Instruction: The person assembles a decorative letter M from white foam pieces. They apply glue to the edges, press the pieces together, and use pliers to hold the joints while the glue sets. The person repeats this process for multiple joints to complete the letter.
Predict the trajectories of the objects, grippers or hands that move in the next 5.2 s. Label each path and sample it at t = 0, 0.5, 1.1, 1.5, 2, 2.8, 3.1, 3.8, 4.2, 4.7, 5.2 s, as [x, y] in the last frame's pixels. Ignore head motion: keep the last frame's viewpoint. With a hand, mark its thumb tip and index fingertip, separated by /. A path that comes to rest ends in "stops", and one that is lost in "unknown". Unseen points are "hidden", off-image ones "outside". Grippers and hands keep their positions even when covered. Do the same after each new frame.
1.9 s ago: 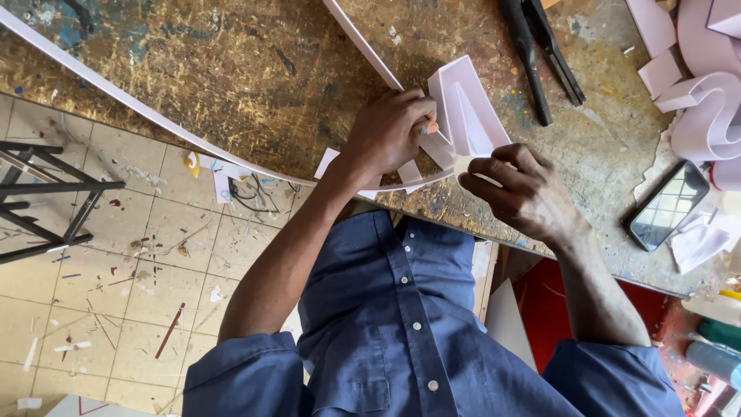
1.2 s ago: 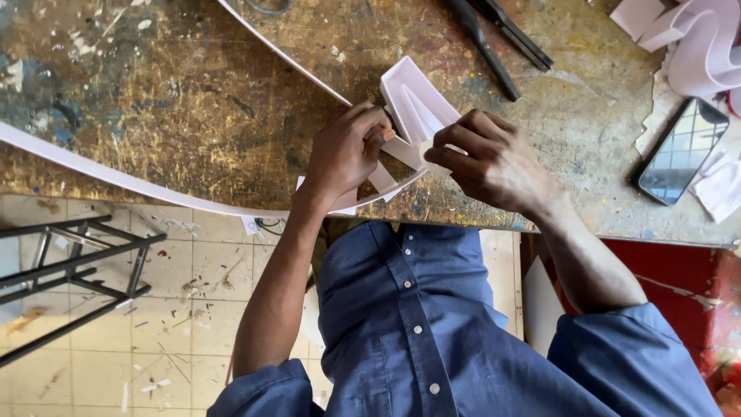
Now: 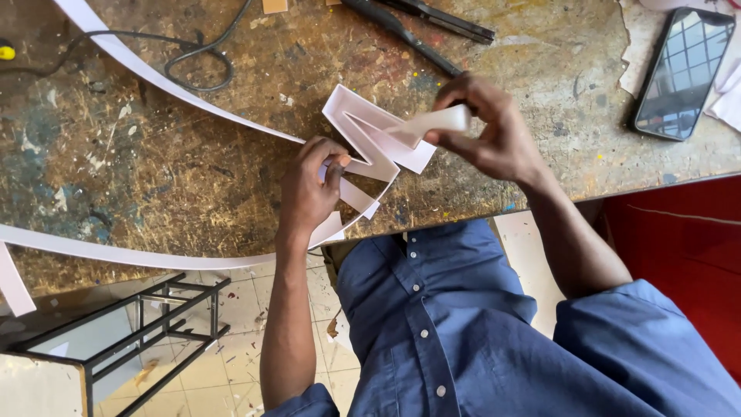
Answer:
white foam letter M with long edging strips: [365, 153] [364, 150] [367, 149] [366, 148] [371, 144] [360, 144] [365, 139] stops
small translucent glue bottle: [440, 120] [516, 56] [510, 52] stops
flat rectangular white foam offcut: [411, 152] [411, 152] [411, 152] [407, 154] [402, 164] [401, 177] stops
left hand: [343, 161]/[346, 158] [334, 165]/[343, 163] [348, 157]/[355, 158] [348, 156]/[352, 158] [352, 153]/[355, 154] [336, 154]/[335, 130] [337, 159]/[349, 145] [340, 157]/[349, 149] [341, 151]/[348, 144] [333, 158]/[345, 136] [338, 156]/[348, 133]
right hand: [431, 137]/[436, 113] [505, 72]/[512, 40] [440, 160]/[442, 148] [414, 177]/[423, 169] [408, 184]/[414, 183] [373, 132]/[367, 120] [374, 111]/[359, 105] [381, 107]/[362, 109] [381, 107]/[360, 109] [356, 149]/[373, 132] [357, 160]/[377, 140]

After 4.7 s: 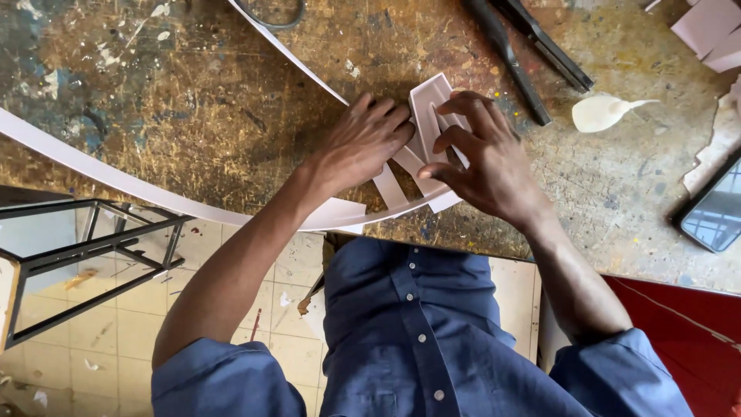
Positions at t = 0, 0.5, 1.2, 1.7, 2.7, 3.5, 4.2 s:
white foam letter M with long edging strips: [419, 151] [419, 146] [430, 140] [429, 140] [432, 138] [443, 131] [435, 137]
small translucent glue bottle: [601, 114] [601, 114] [601, 114] [606, 103] [418, 200] [408, 203] [421, 210]
left hand: [377, 152]/[399, 135] [381, 151]/[403, 132] [385, 136]/[408, 123] [384, 135]/[408, 123] [385, 129]/[412, 117] [397, 130]/[425, 112] [399, 127]/[414, 124]
right hand: [420, 162]/[442, 150] [412, 170]/[439, 157] [576, 132]/[611, 130] [593, 117]/[623, 109] [436, 220]/[418, 213] [428, 209]/[402, 206] [432, 215]/[415, 211]

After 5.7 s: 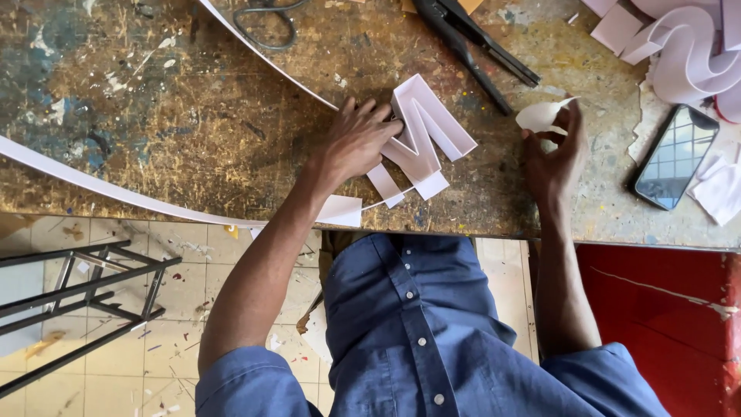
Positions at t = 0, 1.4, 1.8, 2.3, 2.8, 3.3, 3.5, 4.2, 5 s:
white foam letter M with long edging strips: [412, 139] [406, 144] [406, 146] [412, 158] [415, 155] [414, 160] [414, 161] [414, 156] [416, 150]
flat rectangular white foam offcut: [431, 184] [431, 184] [431, 184] [393, 142] [393, 132] [394, 126] stops
left hand: [369, 152]/[391, 135] [346, 137]/[373, 123] [347, 146]/[371, 131] [350, 144]/[374, 127] [357, 138]/[379, 124] [356, 143]/[371, 131] [355, 141]/[369, 134] [353, 136]/[372, 130] [354, 132]/[374, 126]
right hand: [529, 130]/[570, 94] [413, 166]/[409, 151] [415, 165]/[411, 152] [445, 193]/[443, 195] [451, 198]/[442, 193] [451, 190]/[443, 190] [451, 188]/[445, 189] [451, 185]/[446, 188] [514, 157]/[533, 142]

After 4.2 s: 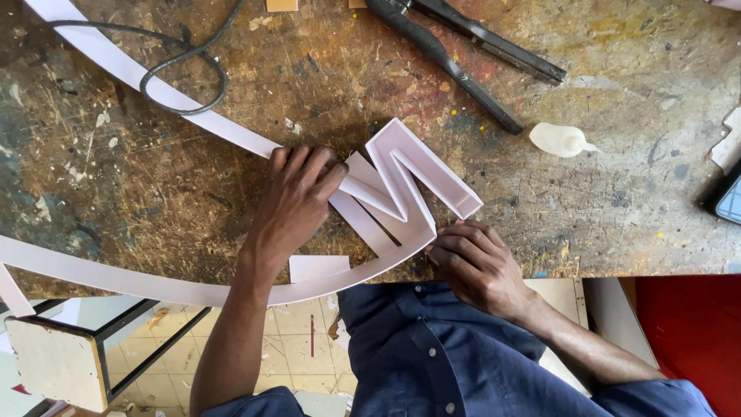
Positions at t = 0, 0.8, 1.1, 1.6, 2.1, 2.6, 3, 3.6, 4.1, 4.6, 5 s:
white foam letter M with long edging strips: [398, 197] [401, 185] [400, 175] [404, 169] [409, 162] [409, 161] [408, 163] [407, 160] [404, 167] stops
small translucent glue bottle: [559, 140] [559, 140] [545, 157] [409, 267] [370, 230] [367, 231] [370, 236] [363, 226] [411, 257] [527, 207] [597, 137]
left hand: [321, 188]/[341, 177] [323, 178]/[345, 167] [326, 168]/[348, 154] [334, 157]/[350, 147] [341, 149]/[362, 134] [343, 146]/[363, 135] [338, 145]/[360, 137] [340, 147]/[363, 136] [339, 153]/[359, 141] [337, 165]/[356, 147] [331, 165]/[355, 150]
right hand: [435, 258]/[432, 257] [515, 222]/[540, 203] [520, 170]/[544, 145] [420, 280]/[405, 280] [385, 235]/[359, 245] [380, 238]/[359, 247] [379, 245]/[363, 252] [382, 232]/[354, 241] [413, 264]/[402, 260] [490, 217]/[523, 174] [561, 141]/[592, 121]

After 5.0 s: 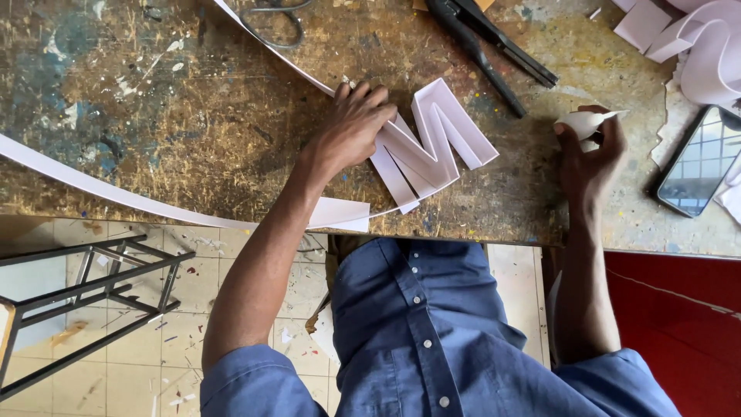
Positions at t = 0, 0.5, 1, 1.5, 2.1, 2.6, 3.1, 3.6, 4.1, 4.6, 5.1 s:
white foam letter M with long edging strips: [426, 146] [424, 148] [418, 147] [417, 149] [416, 150] [407, 155] [406, 151] stops
small translucent glue bottle: [581, 124] [576, 125] [576, 125] [576, 125] [576, 125] [576, 125] [576, 125] [576, 125] [562, 128] [457, 137] [428, 143]
left hand: [366, 130]/[390, 121] [367, 131]/[389, 120] [370, 128]/[392, 114] [371, 130]/[390, 116] [417, 192]/[423, 187] [417, 195]/[409, 189] [411, 189]/[414, 184] [411, 194]/[412, 190] [410, 198]/[411, 187] [406, 191]/[413, 177] [406, 189]/[412, 175]
right hand: [556, 125]/[578, 111] [578, 149]/[609, 140] [415, 148]/[419, 144] [414, 152]/[416, 149] [412, 147]/[419, 145] [405, 147]/[407, 147] [404, 148]/[405, 148] [574, 147]/[614, 145] [552, 141]/[567, 109] [447, 167]/[440, 136] [434, 150]/[416, 150]

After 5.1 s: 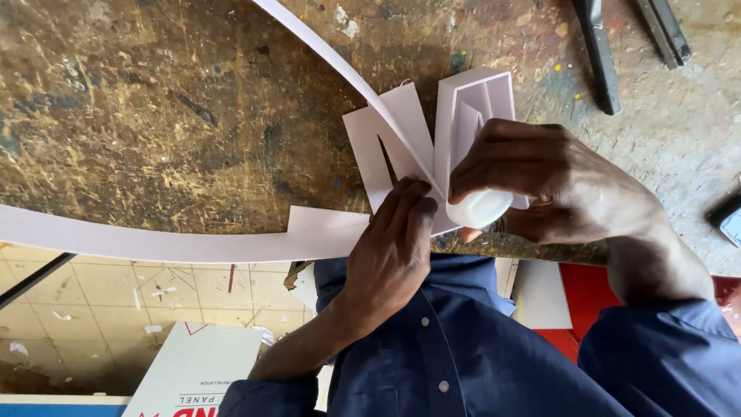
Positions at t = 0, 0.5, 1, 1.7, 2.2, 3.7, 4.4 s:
white foam letter M with long edging strips: [431, 156] [433, 158] [432, 156] [437, 156] [440, 156] [440, 179] [437, 164]
small translucent glue bottle: [478, 204] [477, 207] [467, 210] [675, 153] [724, 131] [726, 175] [726, 175]
left hand: [420, 215]/[434, 206] [419, 217]/[433, 204] [432, 219]/[437, 200] [408, 224]/[432, 220] [424, 226]/[435, 216] [169, 293]/[184, 272] [117, 179]/[117, 139]
right hand: [483, 210]/[454, 200] [478, 204]/[454, 200] [453, 227]/[445, 202] [630, 171]/[706, 132] [683, 111]/[729, 102] [498, 201]/[511, 162] [491, 201]/[513, 149]

